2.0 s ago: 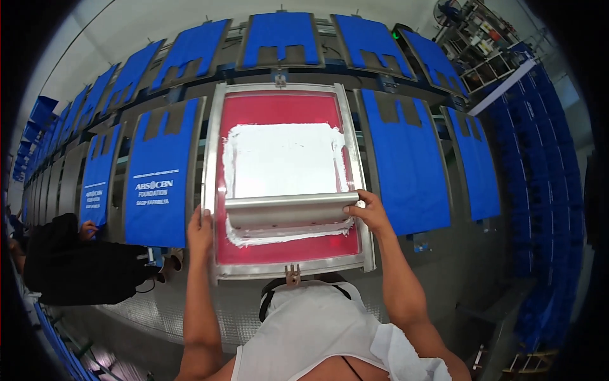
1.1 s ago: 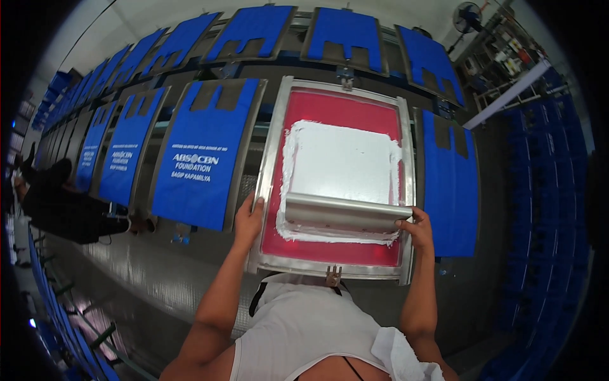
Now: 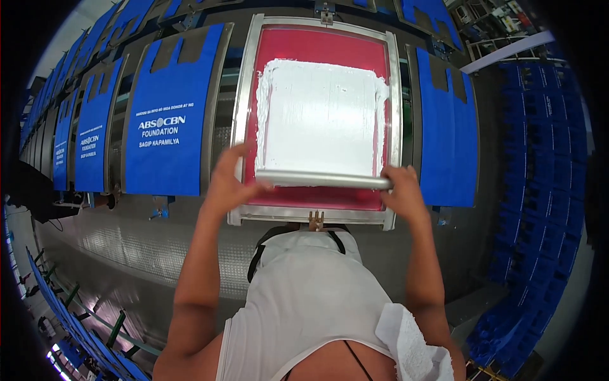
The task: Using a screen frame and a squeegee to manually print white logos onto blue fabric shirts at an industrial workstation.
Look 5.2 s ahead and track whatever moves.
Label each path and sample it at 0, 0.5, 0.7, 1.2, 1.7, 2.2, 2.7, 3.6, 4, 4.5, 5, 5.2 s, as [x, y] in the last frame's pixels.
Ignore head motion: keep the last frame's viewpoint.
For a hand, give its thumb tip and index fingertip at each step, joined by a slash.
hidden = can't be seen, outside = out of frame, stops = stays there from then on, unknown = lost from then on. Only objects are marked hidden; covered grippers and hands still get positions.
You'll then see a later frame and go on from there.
metal-handled squeegee: [324, 181] [324, 92] [322, 129] [322, 201] [325, 83] [321, 143] [323, 197] [321, 58] [310, 55] [300, 165] [318, 175] [320, 164]
left hand: [256, 166]/[246, 143] [275, 106]/[280, 90] [273, 142]/[279, 123] [273, 214]/[278, 196] [280, 92]/[277, 82] [270, 155]/[276, 136] [269, 200]/[275, 185] [290, 191]/[281, 194] [320, 233]/[320, 239] [321, 228]/[317, 242] [315, 220]/[309, 234] [311, 220]/[298, 231]
right hand: [385, 190]/[382, 175] [375, 115]/[370, 101] [372, 143]/[366, 133] [375, 214]/[368, 197] [376, 101]/[369, 89] [371, 158]/[365, 144] [377, 202]/[368, 186] [379, 65]/[368, 57] [352, 64]/[341, 54] [356, 173]/[343, 159] [378, 186]/[377, 171] [376, 174]/[377, 161]

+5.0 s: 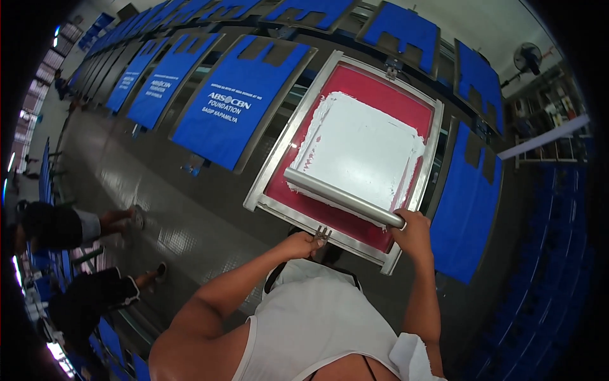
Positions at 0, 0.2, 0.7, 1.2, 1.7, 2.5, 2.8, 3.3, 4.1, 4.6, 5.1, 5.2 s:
metal screen printing frame with red mesh: [356, 155] [360, 157] [365, 159] [372, 167] [367, 169] [371, 169] stops
metal-handled squeegee: [344, 198] [349, 191] [363, 186] [364, 197] [365, 191] [363, 199] [350, 216] [373, 162] [364, 184] [345, 224] [379, 150] [360, 190]
left hand: [324, 241]/[313, 253] [320, 237]/[304, 244] [280, 149]/[275, 141] [302, 160]/[298, 152] [301, 157]/[297, 150] [303, 163]/[297, 155] [319, 198]/[327, 183] [339, 153]/[347, 145] [327, 175]/[336, 165] [305, 210]/[317, 199] [346, 143]/[348, 134] [320, 179]/[328, 168]
right hand: [393, 228]/[396, 213] [395, 218]/[400, 208] [405, 207]/[407, 201] [404, 222]/[407, 214] [405, 216]/[409, 210] [401, 224]/[405, 217] [387, 243]/[387, 231] [403, 188]/[401, 179] [395, 212]/[396, 196] [383, 248]/[381, 232] [411, 180]/[409, 171] [399, 217]/[396, 203]

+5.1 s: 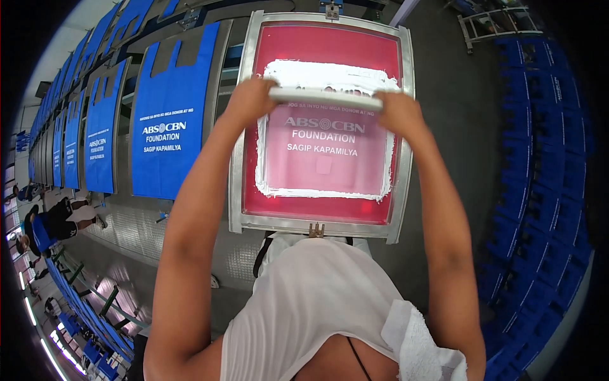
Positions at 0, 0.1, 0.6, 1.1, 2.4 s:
metal-handled squeegee: [325, 98] [321, 163] [330, 87] [327, 58] [320, 188]
left hand: [277, 109]/[276, 95] [268, 171]/[270, 153] [282, 94]/[281, 79] [299, 225]/[293, 228] [318, 229]/[313, 244]
right hand: [384, 122]/[377, 109] [385, 177]/[374, 159] [383, 104]/[377, 91] [389, 66]/[376, 56] [378, 201]/[381, 185]

